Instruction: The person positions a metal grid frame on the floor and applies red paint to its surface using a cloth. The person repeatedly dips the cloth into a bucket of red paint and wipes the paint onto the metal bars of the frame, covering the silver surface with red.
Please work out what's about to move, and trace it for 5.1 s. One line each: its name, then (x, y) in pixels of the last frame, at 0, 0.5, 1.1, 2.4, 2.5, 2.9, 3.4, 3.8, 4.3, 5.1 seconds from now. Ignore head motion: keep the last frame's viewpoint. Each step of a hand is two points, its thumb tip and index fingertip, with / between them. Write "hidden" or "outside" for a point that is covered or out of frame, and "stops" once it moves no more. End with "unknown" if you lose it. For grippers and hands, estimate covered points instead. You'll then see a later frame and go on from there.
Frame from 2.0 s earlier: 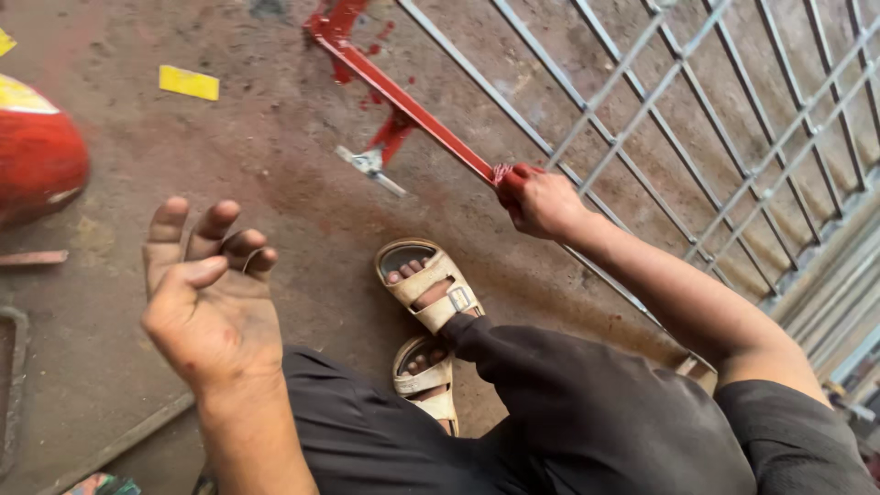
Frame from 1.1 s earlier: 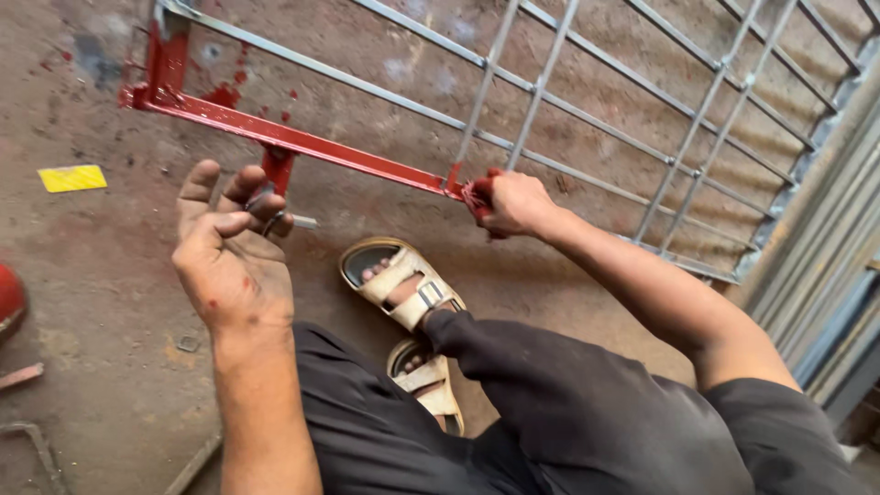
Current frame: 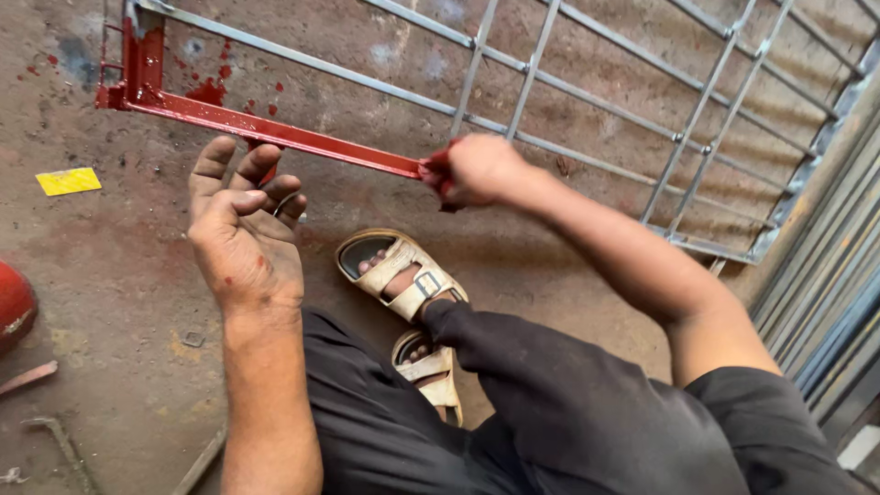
red paint-soaked cloth: (437, 173) (492, 191) (523, 199) (625, 226) (616, 220) (623, 222) (832, 337) (650, 222) (635, 228) (619, 218)
left hand: (252, 199)/(226, 141) (291, 182)/(272, 123) (331, 173)/(314, 113) (322, 172)/(314, 111) (329, 172)/(323, 110) (308, 178)/(299, 114) (624, 156)/(632, 102) (490, 141)/(490, 92) (596, 152)/(608, 113) (582, 132)/(592, 96)
right hand: (441, 185)/(441, 174) (497, 206)/(492, 192) (514, 211)/(513, 202) (613, 239)/(617, 219) (600, 229)/(610, 214) (606, 236)/(603, 215) (807, 328)/(811, 322) (651, 238)/(651, 223) (628, 243)/(635, 224) (618, 226)/(621, 209)

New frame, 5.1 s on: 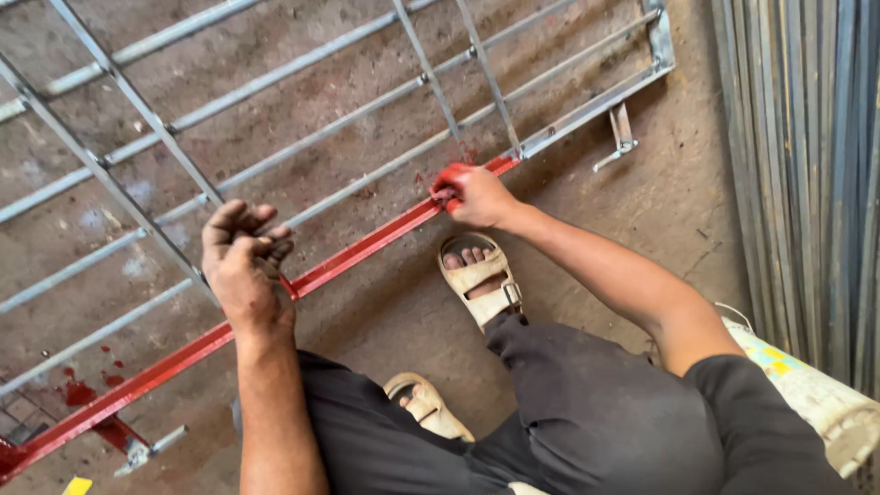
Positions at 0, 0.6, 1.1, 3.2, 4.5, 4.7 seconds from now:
red paint-soaked cloth: (445, 193) (510, 157) (508, 155) (596, 130) (531, 140) (642, 69)
left hand: (256, 240)/(239, 200) (286, 236)/(274, 197) (279, 238)/(265, 198) unknown
right hand: (451, 200)/(440, 184) (507, 152)/(505, 142) (506, 183)/(497, 162) (585, 111)/(590, 124) (544, 159)/(530, 141) (621, 94)/(618, 85)

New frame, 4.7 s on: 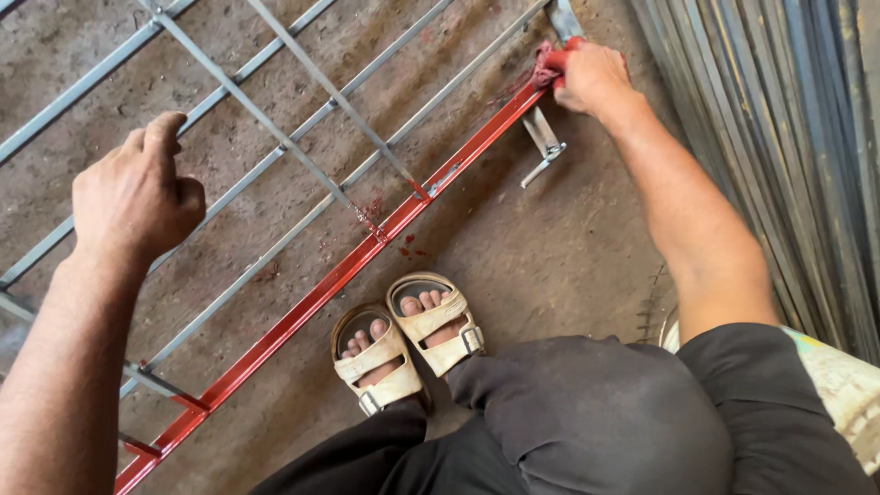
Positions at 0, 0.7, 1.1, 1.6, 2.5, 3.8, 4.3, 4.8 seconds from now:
red paint-soaked cloth: (549, 65) (424, 184) (433, 175) (559, 39) (552, 30) (575, 12) outside (606, 7)
left hand: (171, 179)/(165, 112) (161, 183)/(151, 119) (179, 180)/(174, 117) (139, 207)/(123, 143) (135, 232)/(121, 173) (176, 182)/(147, 129) (190, 103)/(105, 76) (195, 96)/(110, 76)
right hand: (532, 97)/(527, 87) (450, 203)/(435, 183) (454, 192)/(445, 181) (563, 76)/(563, 70) (554, 53)/(561, 48) (569, 17)/outside outside outside

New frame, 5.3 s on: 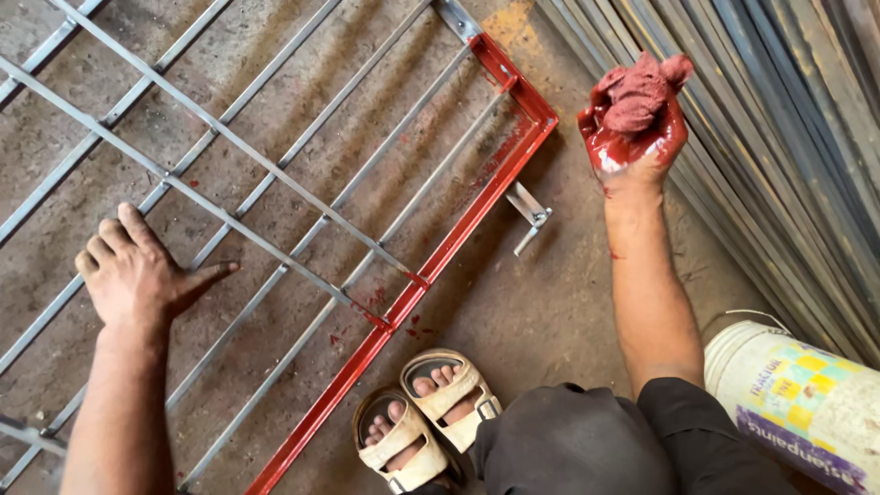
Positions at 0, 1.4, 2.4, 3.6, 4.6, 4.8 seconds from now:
red paint-soaked cloth: (637, 96) (491, 104) outside (525, 31) (548, 92) (564, 106)
left hand: (230, 268)/(115, 203) (216, 270)/(131, 212) (220, 277)/(135, 217) (213, 268)/(127, 212) (208, 263)/(120, 211) (205, 258)/(119, 207)
right hand: (670, 81)/(642, 68) (499, 66)/(489, 54) (489, 7)/outside (532, 3)/(527, 8) (547, 91)/(541, 78) (571, 106)/(567, 92)

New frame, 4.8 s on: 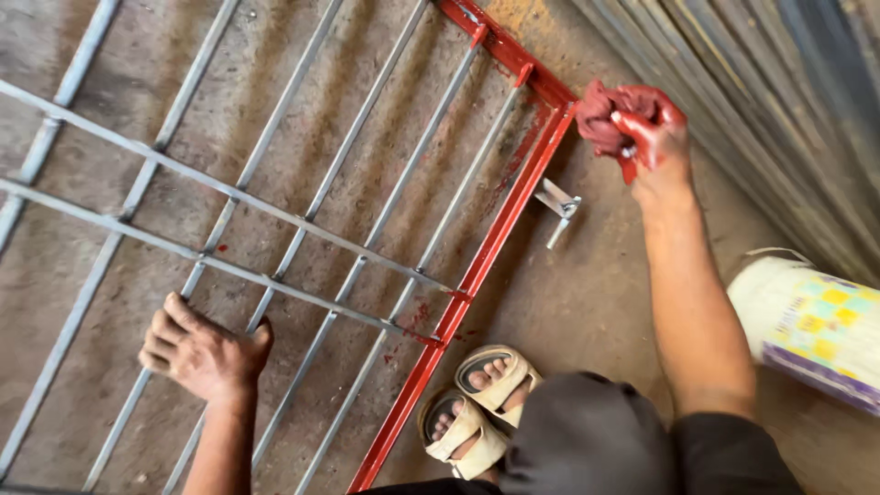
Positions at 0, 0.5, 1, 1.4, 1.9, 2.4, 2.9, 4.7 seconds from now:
red paint-soaked cloth: (609, 117) (718, 196) (739, 207) (812, 244) (804, 233) (752, 207) (743, 199) outside
left hand: (263, 317)/(174, 296) (259, 318)/(168, 295) (255, 343)/(207, 326) (241, 338)/(193, 321) (246, 339)/(197, 324) (272, 349)/(209, 332) (311, 374)/(220, 347) (163, 245)/(106, 254)
right hand: (616, 115)/(612, 102) (732, 197)/(711, 202) (757, 208)/(757, 199) (825, 238)/(825, 244) (818, 235)/(821, 227) (766, 210)/(765, 196) (759, 203)/(753, 186) outside

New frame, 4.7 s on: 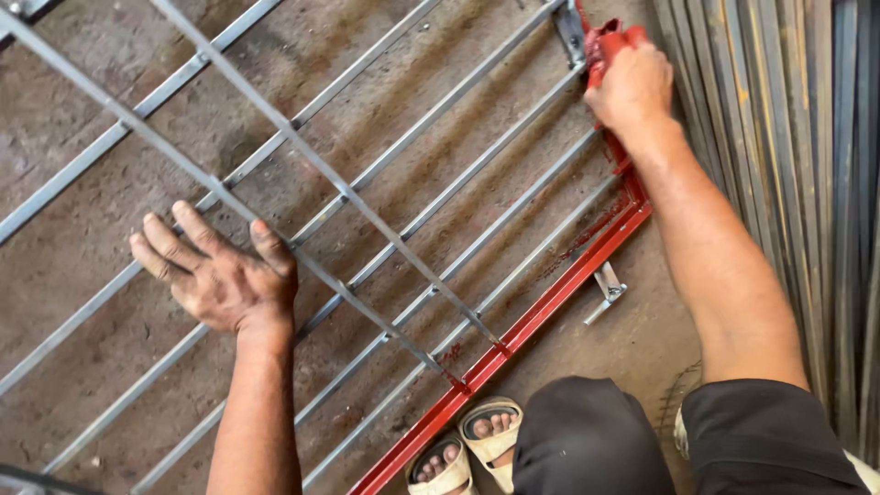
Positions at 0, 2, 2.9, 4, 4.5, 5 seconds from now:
red paint-soaked cloth: (605, 48) hidden (631, 131) outside outside outside
left hand: (252, 219)/(179, 207) (247, 224)/(174, 210) (251, 217)/(179, 201) (256, 204)/(180, 195) (212, 210)/(180, 215) (217, 207)/(192, 214)

